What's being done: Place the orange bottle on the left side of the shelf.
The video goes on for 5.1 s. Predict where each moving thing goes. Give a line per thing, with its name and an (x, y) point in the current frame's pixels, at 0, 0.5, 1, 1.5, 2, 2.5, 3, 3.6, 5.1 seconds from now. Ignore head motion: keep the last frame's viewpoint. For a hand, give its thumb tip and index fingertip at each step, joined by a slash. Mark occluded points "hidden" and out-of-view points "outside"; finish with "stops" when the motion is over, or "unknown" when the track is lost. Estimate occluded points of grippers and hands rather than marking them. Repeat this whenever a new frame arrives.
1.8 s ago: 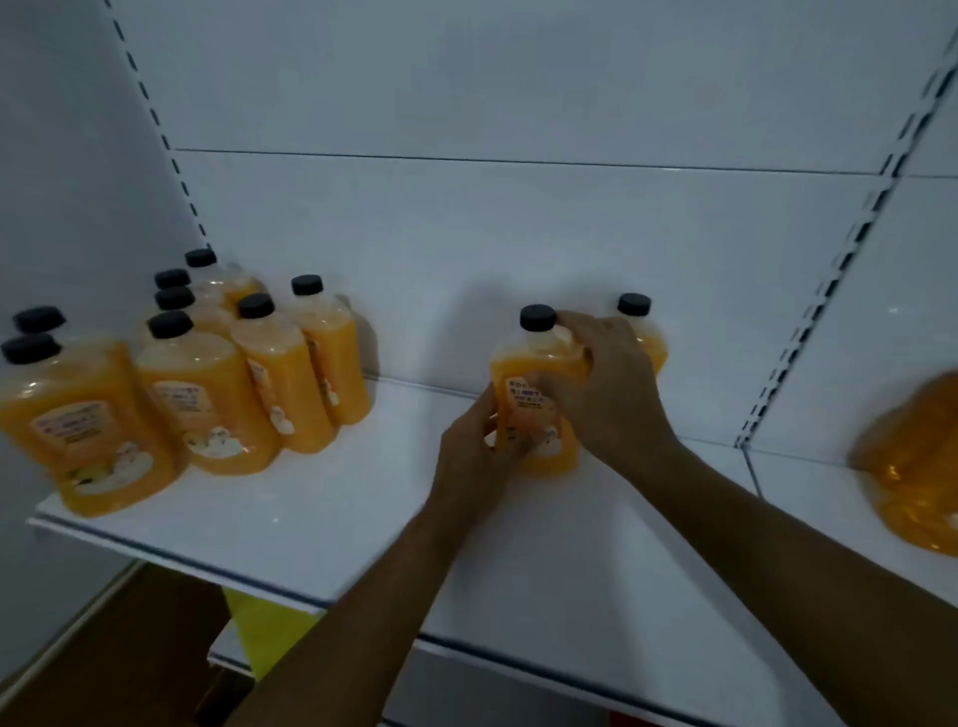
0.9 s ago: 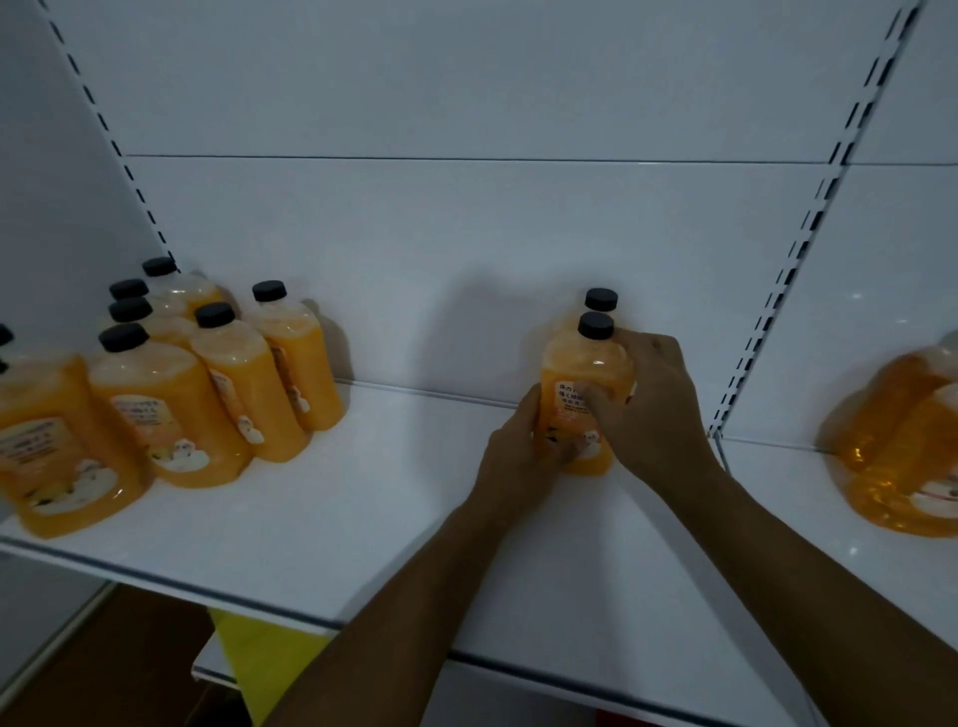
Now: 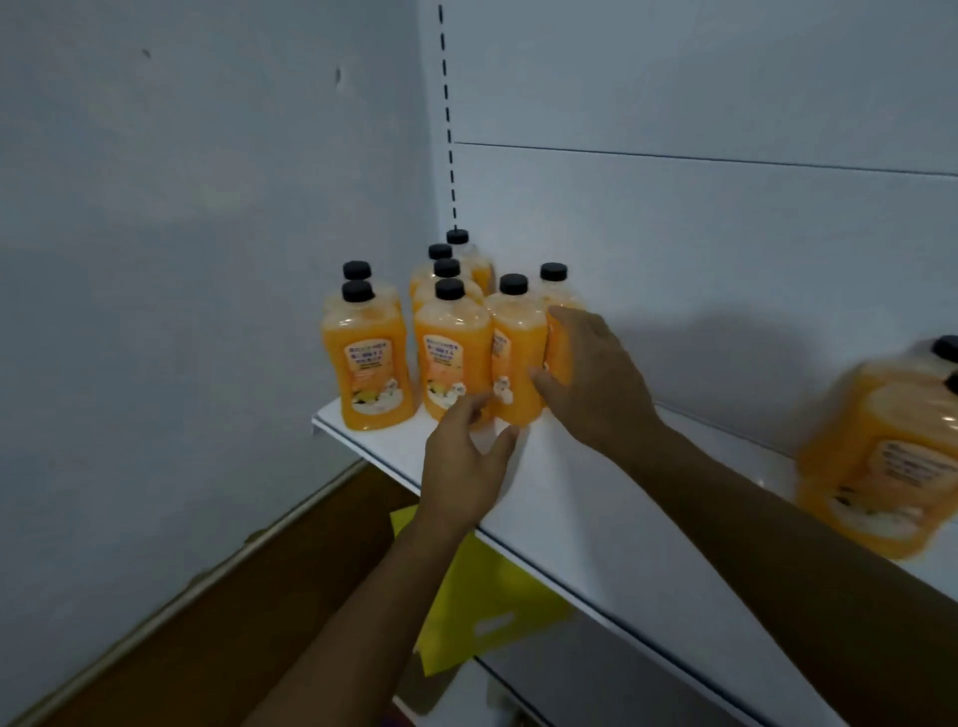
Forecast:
orange bottle with black cap: (516, 354) (516, 354) (666, 396) (773, 390) (782, 389) (801, 330) stops
orange bottle with black cap: (454, 352) (454, 352) (454, 352) (454, 352) (454, 352) (454, 352) (475, 366) (727, 396) (731, 391)
orange bottle with black cap: (558, 312) (558, 312) (558, 312) (558, 312) (558, 312) (558, 312) (558, 312) (558, 312) (559, 344)
left hand: (515, 425)/(493, 391) (527, 429)/(508, 393) (675, 434)/(652, 388) (788, 428)/(761, 388) (730, 444)/(690, 388) (453, 438)/(430, 415) (482, 395)/(452, 353) (723, 436)/(707, 392) (564, 391)/(547, 353)
right hand: (528, 362)/(553, 304) (517, 335)/(537, 278) (700, 377)/(695, 302) (851, 367)/(827, 305) (832, 359)/(834, 297) (465, 364)/(485, 300) (477, 339)/(488, 281) (744, 368)/(761, 301) (562, 331)/(576, 273)

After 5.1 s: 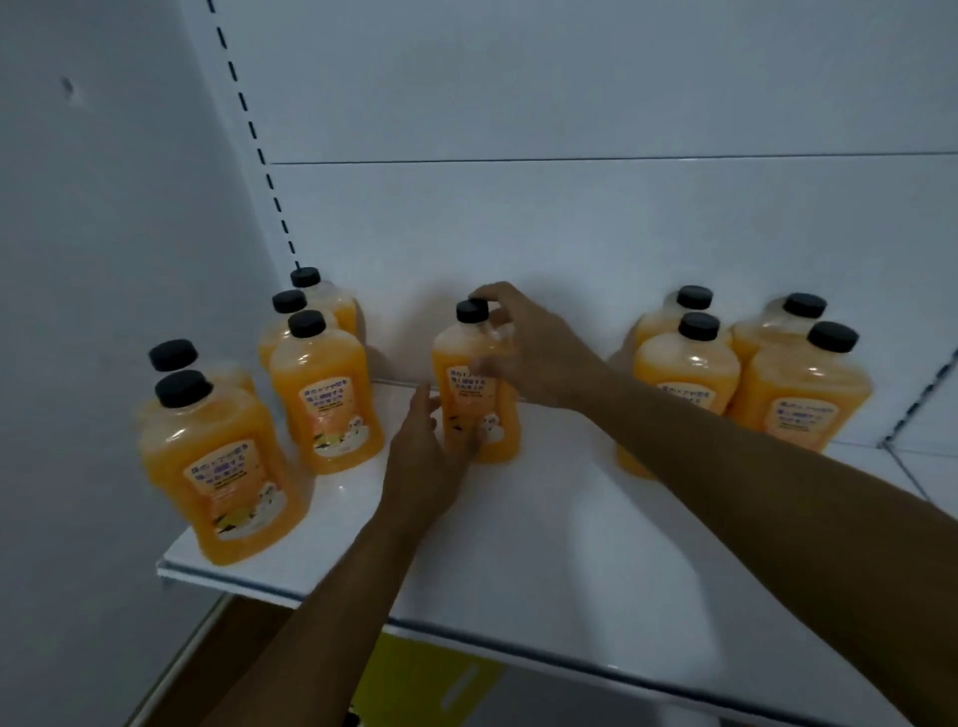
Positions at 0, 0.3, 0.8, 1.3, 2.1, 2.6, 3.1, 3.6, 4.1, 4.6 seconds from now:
orange bottle with black cap: (476, 385) (562, 371) (590, 360) (587, 361) (596, 302) stops
orange bottle with black cap: (325, 396) (325, 396) (325, 396) (325, 396) (342, 404) (554, 390) (591, 389) (580, 382) stops
orange bottle with black cap: (222, 471) (222, 471) (222, 471) (222, 471) (222, 471) (222, 471) (222, 471) (222, 471) (235, 461) (384, 401)
left hand: (484, 426)/(453, 387) (569, 402)/(550, 376) (571, 412)/(556, 399) (560, 425)/(536, 392) (375, 466)/(335, 428) (554, 438)/(540, 410) (572, 431)/(570, 416) (458, 457)/(437, 430) (270, 510)/(208, 485) (402, 446)/(374, 410)
right hand: (469, 364)/(467, 296) (572, 338)/(576, 286) (635, 322)/(613, 286) (612, 311)/(604, 244) (343, 385)/(329, 321) (537, 372)/(534, 301) (582, 362)/(582, 294) (404, 398)/(402, 314) (215, 452)/(208, 365) (382, 378)/(360, 306)

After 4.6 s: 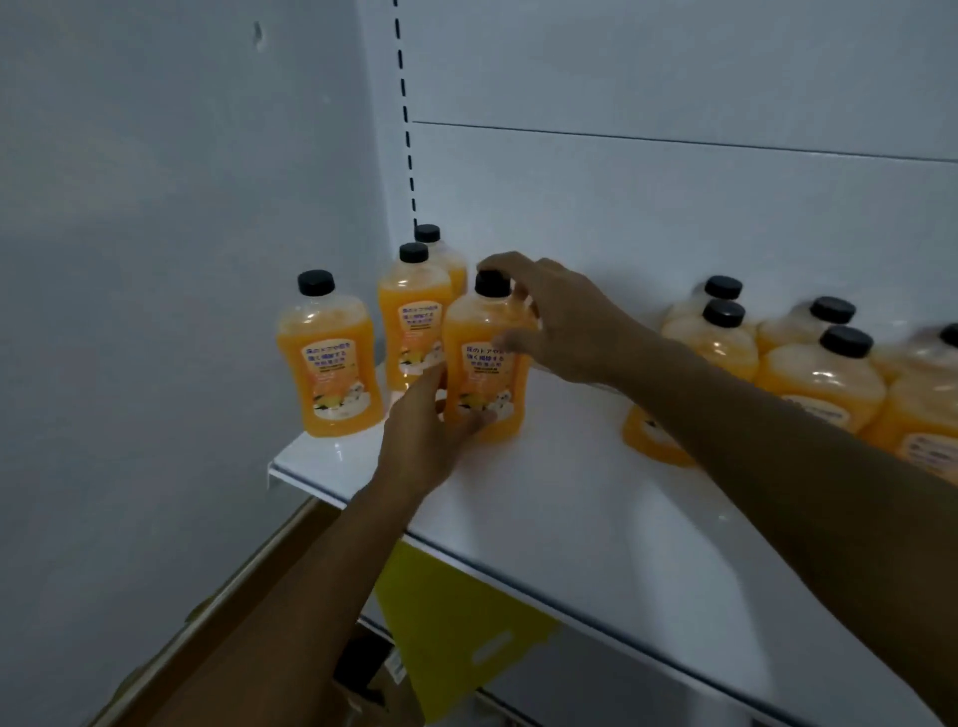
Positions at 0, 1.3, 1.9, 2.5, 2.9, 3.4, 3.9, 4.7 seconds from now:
orange bottle with black cap: (486, 361) (634, 279) stops
orange bottle with black cap: (329, 360) (329, 360) (371, 363) (587, 346) (602, 358) (596, 351) stops
orange bottle with black cap: (416, 315) (416, 315) (416, 315) (416, 315) (416, 315) (416, 315) (398, 310) (522, 299)
left hand: (492, 408)/(472, 369) (470, 399)/(464, 398) (398, 393)/(360, 366) (600, 380)/(574, 343) (610, 392)/(584, 356) (525, 392)/(503, 358) (419, 371)/(384, 332) (532, 344)/(538, 325)
right hand: (492, 338)/(483, 267) (410, 320)/(407, 249) (368, 336)/(372, 269) (596, 312)/(601, 244) (606, 331)/(617, 261) (530, 331)/(544, 257) (412, 314)/(412, 230) (535, 283)/(548, 238)

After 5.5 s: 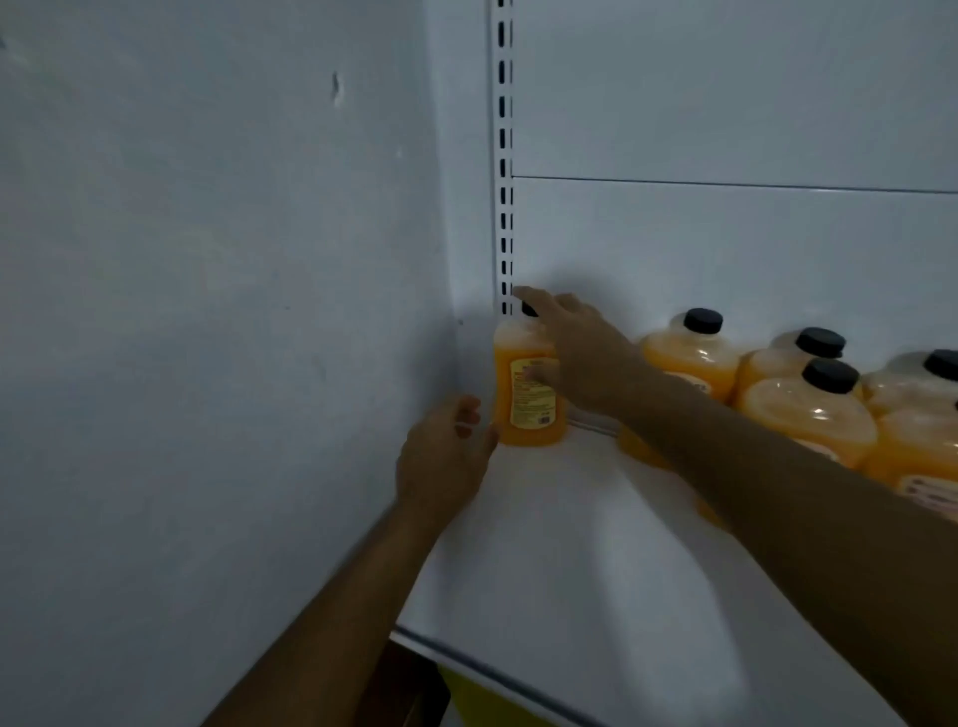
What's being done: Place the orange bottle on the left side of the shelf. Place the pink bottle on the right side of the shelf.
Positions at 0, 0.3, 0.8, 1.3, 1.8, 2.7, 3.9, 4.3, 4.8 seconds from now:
orange bottle with black cap: (528, 381) (531, 397) (606, 410) (683, 432) (680, 431) (776, 488) hidden hidden hidden
left hand: (498, 425)/(477, 404) (557, 456)/(485, 383) (608, 461)/(583, 399) (654, 464)/(651, 413) (657, 467)/(650, 426) outside unknown
right hand: (523, 372)/(515, 286) (516, 352)/(543, 315) (583, 368)/(602, 290) (651, 390)/(681, 339) (651, 391)/(683, 313) outside unknown

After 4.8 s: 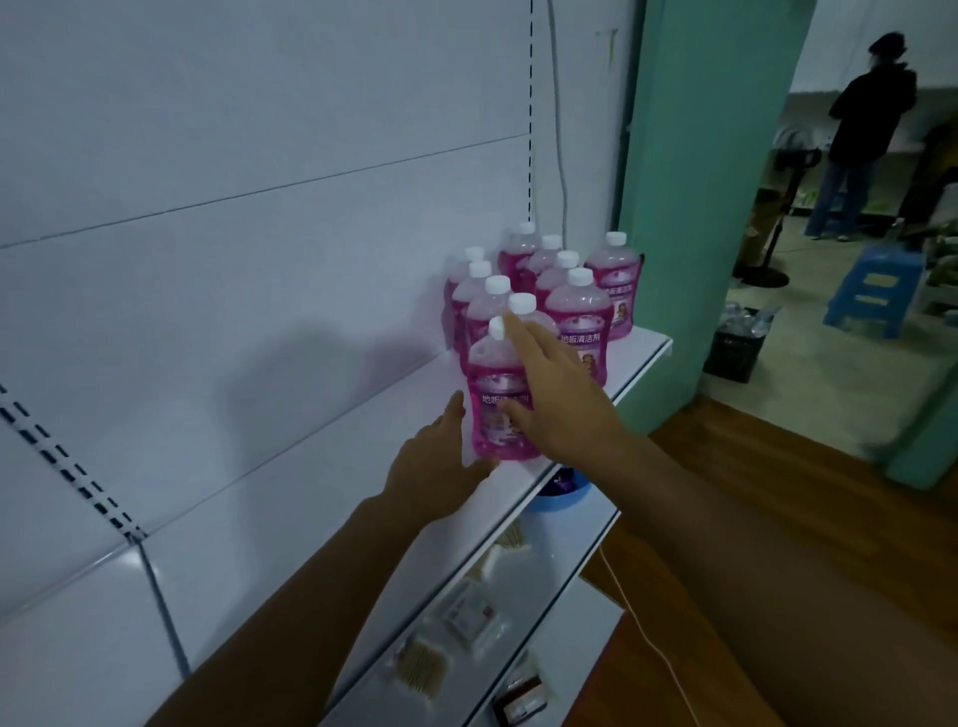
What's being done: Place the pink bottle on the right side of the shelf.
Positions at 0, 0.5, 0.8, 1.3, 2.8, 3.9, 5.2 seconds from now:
pink bottle with white cap: (503, 394) (373, 401) (216, 430) (209, 430) (202, 390) stops
pink bottle with white cap: (528, 319) (528, 319) (528, 319) (528, 319) (309, 410) (244, 452) (244, 452)
pink bottle with white cap: (488, 312) (488, 312) (488, 312) (488, 312) (488, 312) (488, 312) (350, 358)
left hand: (503, 447)/(467, 396) (395, 440)/(363, 408) (242, 471)/(192, 453) (249, 463)/(196, 474) (321, 461)/(288, 437) (451, 414)/(416, 387) (383, 403)/(342, 383)
right hand: (496, 400)/(510, 308) (371, 397)/(355, 325) (215, 425)/(174, 361) (225, 436)/(192, 355) (305, 408)/(308, 348) (481, 354)/(492, 323) (333, 372)/(332, 325)

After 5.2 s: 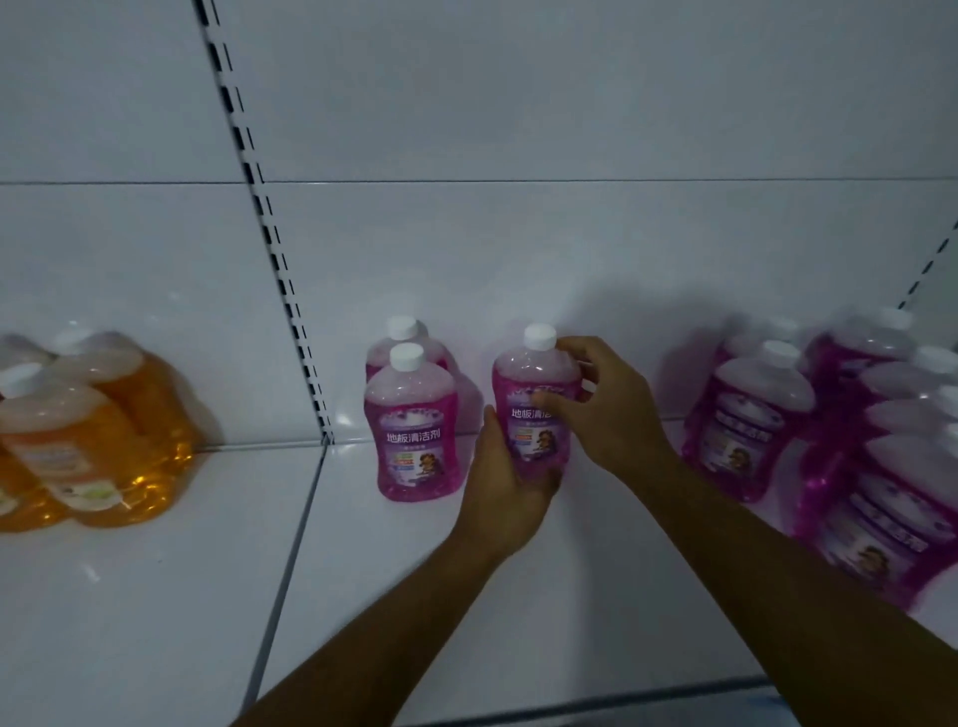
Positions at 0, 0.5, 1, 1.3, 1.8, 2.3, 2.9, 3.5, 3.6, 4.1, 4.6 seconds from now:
pink bottle with white cap: (536, 405) (522, 384) (568, 382) (620, 388) stops
pink bottle with white cap: (748, 423) (748, 423) (748, 423) (748, 423) (743, 418) (588, 420) (504, 420) (504, 420) stops
left hand: (559, 451)/(532, 405) (529, 448)/(486, 399) (552, 460)/(514, 413) (634, 451)/(600, 408) (742, 485)/(730, 423) (604, 466)/(577, 419) (523, 493)/(503, 455) (445, 471)/(388, 450) (445, 475)/(389, 453) (541, 525)/(511, 506) (849, 573)/(792, 477)
right hand: (525, 394)/(549, 345) (486, 381)/(506, 340) (495, 386)/(513, 329) (625, 385)/(648, 323) (749, 410)/(775, 336) (573, 413)/(596, 341) (499, 416)/(504, 337) (499, 418)/(511, 339) (499, 416)/(515, 336) (578, 461)/(615, 383) (939, 544)/outside

